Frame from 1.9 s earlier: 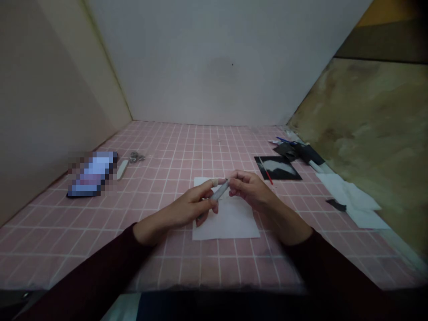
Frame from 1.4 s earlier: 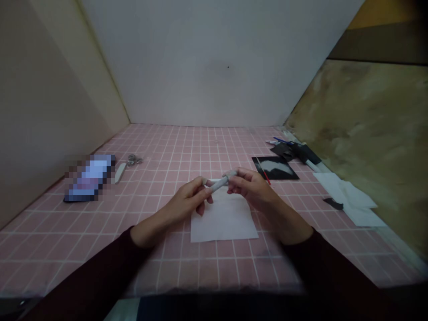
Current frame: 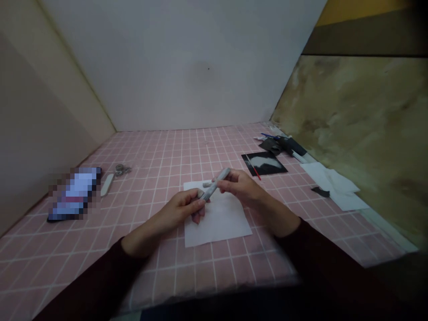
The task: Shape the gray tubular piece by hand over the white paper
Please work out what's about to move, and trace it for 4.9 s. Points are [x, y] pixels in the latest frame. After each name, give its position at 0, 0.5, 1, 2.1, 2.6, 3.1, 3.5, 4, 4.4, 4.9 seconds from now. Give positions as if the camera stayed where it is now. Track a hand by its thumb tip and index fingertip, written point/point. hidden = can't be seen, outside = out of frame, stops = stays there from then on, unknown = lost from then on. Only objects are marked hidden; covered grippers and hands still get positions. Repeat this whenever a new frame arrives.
gray rolled paper tube: [214, 185] [214, 185] [214, 185] [204, 191] [203, 195] stops
left hand: [208, 201]/[205, 208] [210, 201]/[206, 207] [211, 202]/[207, 209] [204, 201]/[208, 178] [202, 204]/[210, 182] [203, 207]/[209, 182] [203, 209]/[210, 183] [207, 208]/[210, 185] [206, 208]/[210, 186] [207, 206]/[211, 182]
right hand: [213, 186]/[215, 186] [209, 188]/[213, 187] [225, 166]/[227, 172] [218, 178]/[215, 180] [214, 179]/[215, 185] [214, 180]/[213, 185] [215, 182]/[212, 185] [214, 181]/[211, 183] [214, 183]/[211, 186] [215, 181]/[213, 186]

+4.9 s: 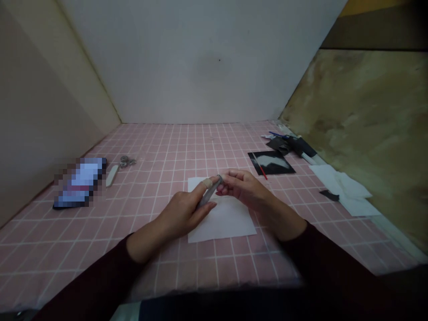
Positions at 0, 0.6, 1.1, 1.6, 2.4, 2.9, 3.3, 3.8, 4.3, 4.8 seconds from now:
gray rolled paper tube: [210, 192] [210, 192] [208, 192] [208, 193] [216, 184] [218, 183] [219, 181] stops
left hand: [212, 203]/[217, 178] [209, 202]/[217, 179] [208, 203]/[215, 181] [207, 203]/[214, 190] [211, 198]/[207, 206] [212, 199]/[211, 204] stops
right hand: [222, 177]/[220, 183] [222, 178]/[219, 183] [221, 180]/[218, 181] [217, 185]/[215, 189] [225, 174]/[224, 173] [222, 179]/[220, 176] [215, 186]/[214, 185] [217, 180]/[220, 180] [222, 173]/[226, 176] [217, 180]/[223, 179]

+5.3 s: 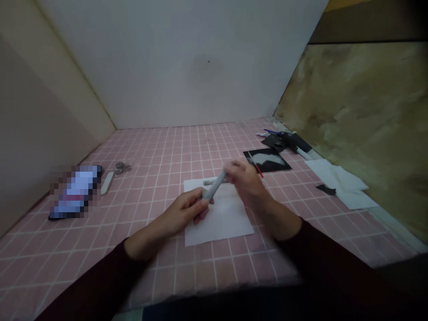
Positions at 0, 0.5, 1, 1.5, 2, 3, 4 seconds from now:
gray rolled paper tube: [215, 185] [215, 184] [214, 182] [216, 184] [217, 186] [208, 181] [204, 188]
left hand: [211, 200]/[209, 208] [211, 202]/[210, 207] [211, 201]/[208, 208] [212, 203]/[207, 209] [215, 207]/[207, 212] [199, 197]/[211, 176] [202, 196]/[210, 182]
right hand: [217, 173]/[223, 176] [214, 178]/[221, 180] [213, 179]/[218, 181] [214, 176]/[220, 180] [228, 161]/[233, 172] [217, 172]/[218, 177] [211, 179]/[214, 181]

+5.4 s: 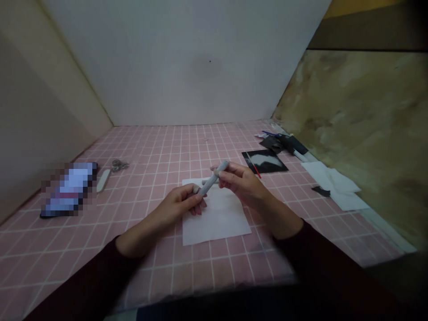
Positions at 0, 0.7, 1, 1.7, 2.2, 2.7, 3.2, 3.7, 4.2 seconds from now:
gray rolled paper tube: [211, 181] [212, 184] [211, 181] [212, 179] [216, 181] [208, 186] [206, 189] stops
left hand: [205, 195]/[203, 203] [209, 203]/[206, 206] [208, 200]/[204, 205] [209, 199]/[207, 203] [213, 203]/[210, 205] [202, 203]/[209, 178] [202, 201]/[209, 179] stops
right hand: [218, 173]/[214, 172] [214, 179]/[211, 177] [207, 188]/[207, 187] [207, 182]/[212, 185] [229, 159]/[231, 169] [221, 166]/[221, 172] [215, 176]/[215, 181] [214, 178]/[216, 184] [212, 179]/[215, 185]

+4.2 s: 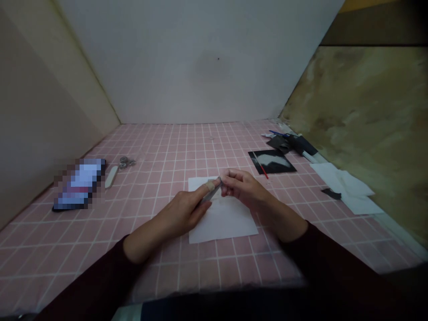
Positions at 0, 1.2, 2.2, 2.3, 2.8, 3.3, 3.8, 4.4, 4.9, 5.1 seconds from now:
gray rolled paper tube: [211, 191] [218, 180] [221, 181] [222, 181] [222, 178] [221, 178] [224, 182] [224, 177] [226, 183] [219, 178]
left hand: [208, 203]/[219, 180] [209, 191]/[209, 189] [218, 198]/[212, 201] [219, 198]/[213, 202] [219, 197]/[213, 199] [221, 198]/[216, 200] [221, 201]/[213, 202] [222, 198]/[213, 201] [224, 201]/[214, 204] [221, 198]/[213, 200]
right hand: [220, 178]/[222, 184] [221, 175]/[224, 181] [221, 174]/[224, 178] [222, 173]/[224, 178] [213, 181]/[219, 184] [216, 188]/[214, 183] [219, 177]/[223, 180] [218, 176]/[222, 180] [224, 170]/[228, 177] [213, 181]/[217, 183]

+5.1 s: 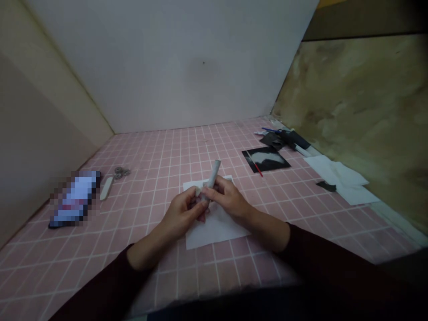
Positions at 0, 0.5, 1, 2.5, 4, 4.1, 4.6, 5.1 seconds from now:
gray rolled paper tube: [211, 181] [219, 187] [213, 181] [214, 184] [218, 185] [216, 179] [209, 180] [213, 178]
right hand: [203, 184]/[209, 186] [212, 175]/[220, 181] [208, 182]/[214, 183] [212, 179]/[215, 180] [215, 174]/[220, 177] [212, 179]/[216, 181] [205, 185]/[208, 185] [204, 190]/[204, 190]

